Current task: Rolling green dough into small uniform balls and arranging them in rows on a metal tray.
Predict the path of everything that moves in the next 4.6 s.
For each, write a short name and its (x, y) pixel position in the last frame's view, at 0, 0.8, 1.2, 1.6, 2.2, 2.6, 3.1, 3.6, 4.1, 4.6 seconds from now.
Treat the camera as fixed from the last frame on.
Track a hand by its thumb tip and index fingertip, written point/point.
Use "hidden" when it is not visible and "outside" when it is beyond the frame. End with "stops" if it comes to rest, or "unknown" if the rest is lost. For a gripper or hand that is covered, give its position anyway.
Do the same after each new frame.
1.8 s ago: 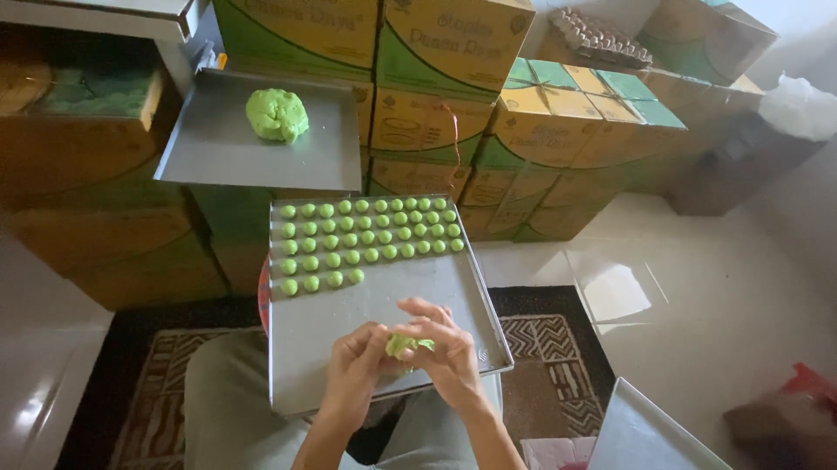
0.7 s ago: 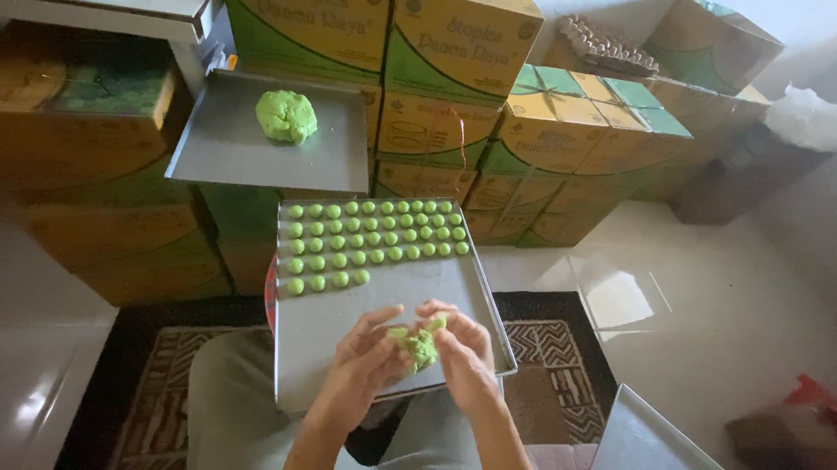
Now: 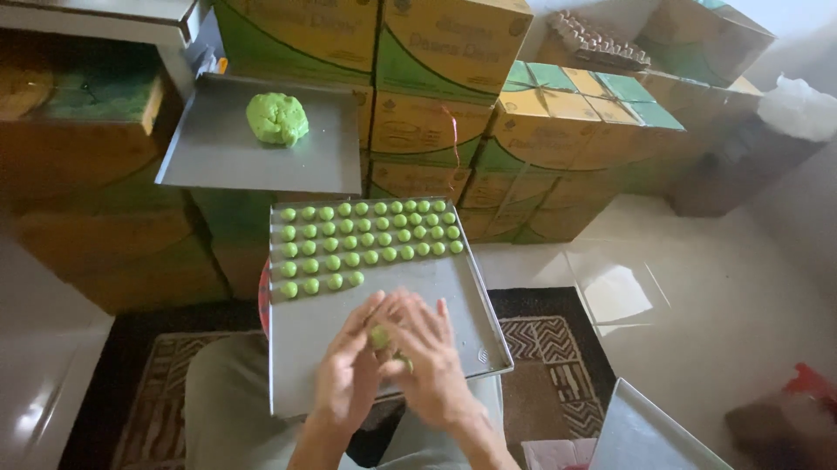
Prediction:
small green dough ball: (379, 338) hidden hidden (340, 377) (339, 380) (339, 382) (345, 368) (387, 344) (387, 338) (383, 338)
left hand: (359, 324)/(382, 296) (315, 322)/(379, 287) (290, 319)/(359, 281) (277, 317)/(337, 274) (290, 319)/(353, 281) (282, 316)/(341, 278) (299, 320)/(356, 285) (375, 338)/(386, 334) (385, 340)/(395, 325) (385, 345)/(399, 344)
right hand: (385, 358)/(384, 312) (355, 413)/(335, 347) (356, 407)/(342, 346) (372, 429)/(332, 383) (347, 414)/(337, 356) (369, 414)/(339, 377) (362, 387)/(338, 353) (382, 358)/(387, 324) (382, 365)/(387, 315) (391, 344)/(376, 335)

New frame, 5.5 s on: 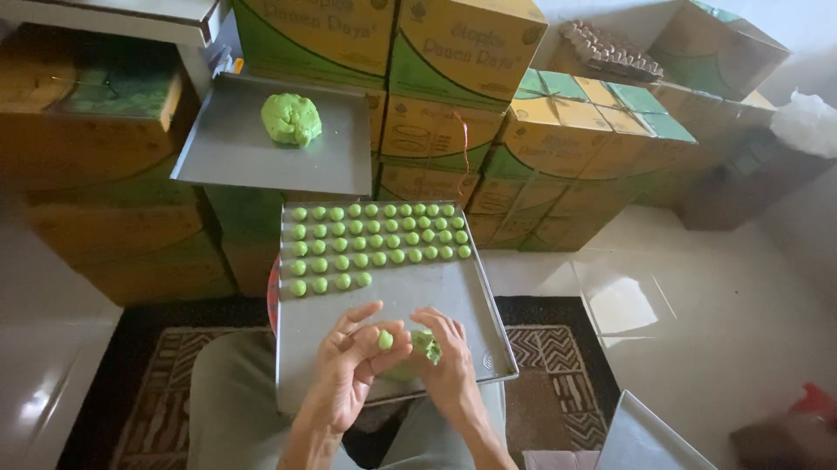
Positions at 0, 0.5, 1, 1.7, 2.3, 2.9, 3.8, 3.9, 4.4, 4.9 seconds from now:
small green dough ball: (385, 339) (347, 367) hidden hidden hidden (382, 346) (386, 341) (386, 342) (406, 274) (381, 275)
left hand: (376, 329)/(380, 309) (315, 316)/(368, 283) (316, 318)/(377, 286) (304, 320)/(365, 283) (309, 318)/(364, 285) (342, 317)/(389, 295) (380, 328)/(389, 353) (372, 327)/(406, 334) (333, 318)/(360, 309) (329, 318)/(350, 308)
right hand: (408, 348)/(413, 320) (365, 429)/(329, 372) (361, 427)/(339, 358) (354, 428)/(337, 359) (363, 434)/(337, 375) (377, 360)/(381, 332) (374, 361)/(381, 318) (375, 355)/(376, 326) (401, 287)/(401, 270) (393, 286)/(380, 268)

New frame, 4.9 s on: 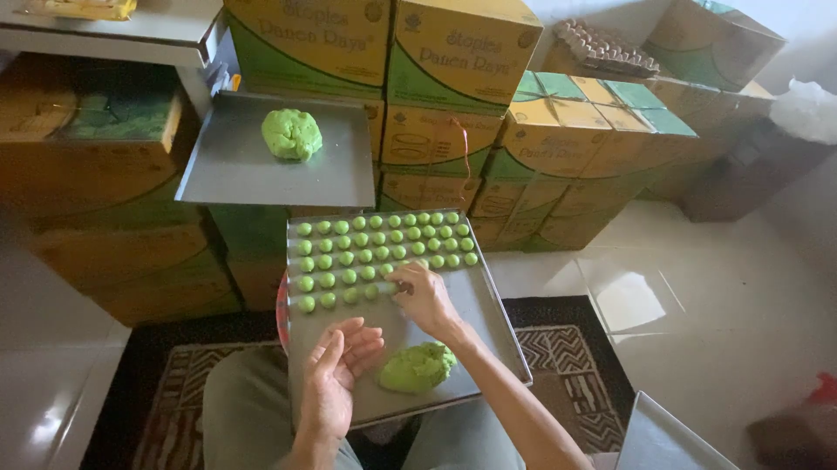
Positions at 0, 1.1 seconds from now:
left hand: (340, 334)/(360, 323) (388, 343)/(403, 330)
right hand: (401, 297)/(387, 280) (429, 373)/(423, 354)

